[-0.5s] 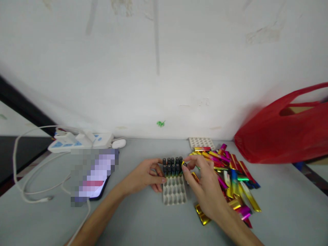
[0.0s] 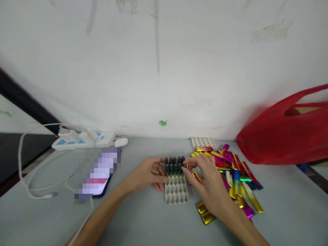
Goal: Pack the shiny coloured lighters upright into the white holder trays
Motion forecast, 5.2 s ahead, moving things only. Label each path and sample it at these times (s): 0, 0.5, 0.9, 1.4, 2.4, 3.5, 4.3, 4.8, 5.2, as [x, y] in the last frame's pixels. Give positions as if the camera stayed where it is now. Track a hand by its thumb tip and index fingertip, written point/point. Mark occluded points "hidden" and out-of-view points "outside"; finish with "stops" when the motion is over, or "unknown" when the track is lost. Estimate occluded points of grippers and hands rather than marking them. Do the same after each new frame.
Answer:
red and gold lighter: [197, 178] [197, 178] [197, 178] [198, 181] [206, 146] [201, 168] stops
left hand: [174, 182]/[171, 170] [175, 181]/[171, 170] [174, 181]/[172, 167] [173, 181]/[171, 169] [177, 178]/[174, 167] stops
right hand: [185, 169]/[184, 166] [185, 170]/[185, 164] [201, 161]/[199, 160] [194, 175]/[198, 178] [209, 150]/[207, 145] [197, 156]/[204, 176] [198, 155]/[204, 177] [196, 160]/[203, 178] [198, 155]/[200, 175]

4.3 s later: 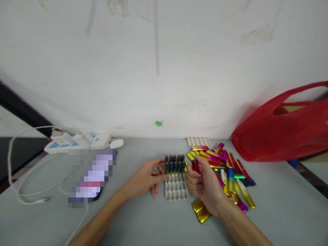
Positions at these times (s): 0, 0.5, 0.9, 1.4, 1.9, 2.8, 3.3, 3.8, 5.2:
red and gold lighter: [195, 168] [196, 169] [195, 168] [190, 167] [170, 184] [167, 175] stops
red and gold lighter: hidden hidden hidden hidden hidden hidden [196, 153] [195, 160] [199, 160]
left hand: [172, 178]/[170, 166] [172, 178]/[171, 166] [172, 178]/[170, 166] [171, 178]/[170, 163] [165, 180]/[169, 161] [165, 180]/[171, 163] stops
right hand: [193, 155]/[199, 176] [191, 160]/[198, 177] [193, 154]/[195, 174] [190, 164]/[186, 161] [169, 187]/[166, 179] [191, 162]/[188, 157] [202, 159]/[195, 146] [197, 159]/[189, 156] [196, 156]/[193, 154]

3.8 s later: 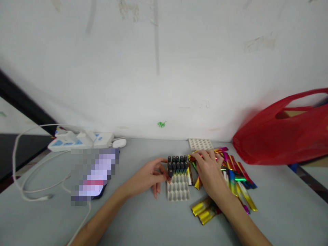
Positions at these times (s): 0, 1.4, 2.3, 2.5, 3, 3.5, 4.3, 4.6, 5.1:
red and gold lighter: [196, 162] [202, 162] [198, 167] [198, 167] [198, 168] [199, 168] [199, 169] [197, 170] [198, 171]
left hand: [169, 180]/[172, 164] [168, 183]/[173, 165] [170, 184]/[173, 164] [169, 186]/[173, 163] [173, 190]/[173, 163] stops
right hand: [198, 161]/[191, 157] [198, 158]/[196, 156] [197, 154]/[201, 175] [198, 154]/[202, 176] [195, 156]/[201, 176] [195, 159]/[202, 176] [195, 159]/[201, 177] [194, 158]/[199, 179] [192, 161]/[199, 178]

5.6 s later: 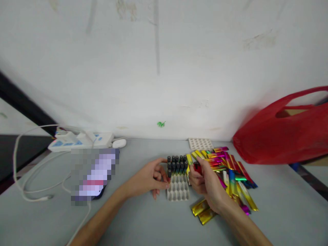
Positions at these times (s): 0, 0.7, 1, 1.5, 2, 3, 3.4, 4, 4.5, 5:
red and gold lighter: [197, 169] [197, 169] [197, 169] [197, 171] [200, 168] [175, 182] [175, 178] [173, 175] stops
red and gold lighter: hidden hidden hidden hidden hidden hidden hidden hidden [222, 208] [215, 201]
right hand: [193, 157]/[200, 177] [194, 159]/[199, 177] [193, 160]/[199, 177] [192, 162]/[199, 178] [199, 157]/[196, 174] [171, 189]/[174, 181] [172, 184]/[173, 175] [184, 169]/[181, 165] [219, 201]/[217, 196] [214, 203]/[215, 201]

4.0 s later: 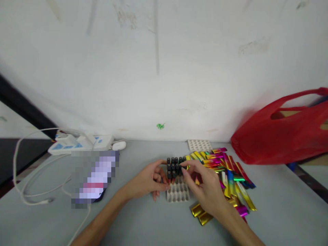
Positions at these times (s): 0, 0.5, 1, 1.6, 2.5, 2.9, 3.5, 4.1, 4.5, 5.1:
red and gold lighter: hidden [221, 208] [214, 202] [220, 165] [201, 162] [199, 166] [198, 167] stops
right hand: [184, 171]/[180, 167] [218, 201]/[216, 197] [214, 204]/[214, 202] [214, 160]/[214, 165] [202, 152]/[200, 169] [199, 154]/[201, 176] [196, 159]/[202, 177] [195, 158]/[199, 180] [193, 162]/[198, 181] [198, 158]/[191, 171]

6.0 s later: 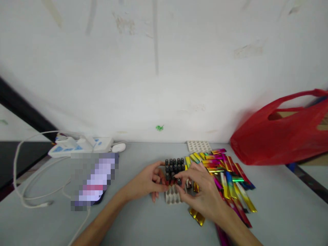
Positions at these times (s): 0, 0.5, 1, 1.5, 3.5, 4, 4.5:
red and gold lighter: hidden hidden [211, 165] [207, 164] [200, 162] stops
right hand: [179, 185]/[175, 179] [177, 185]/[176, 179] [183, 176]/[180, 173] [205, 165]/[205, 162] [198, 155]/[199, 161] [201, 154]/[199, 159] [198, 157]/[195, 162]

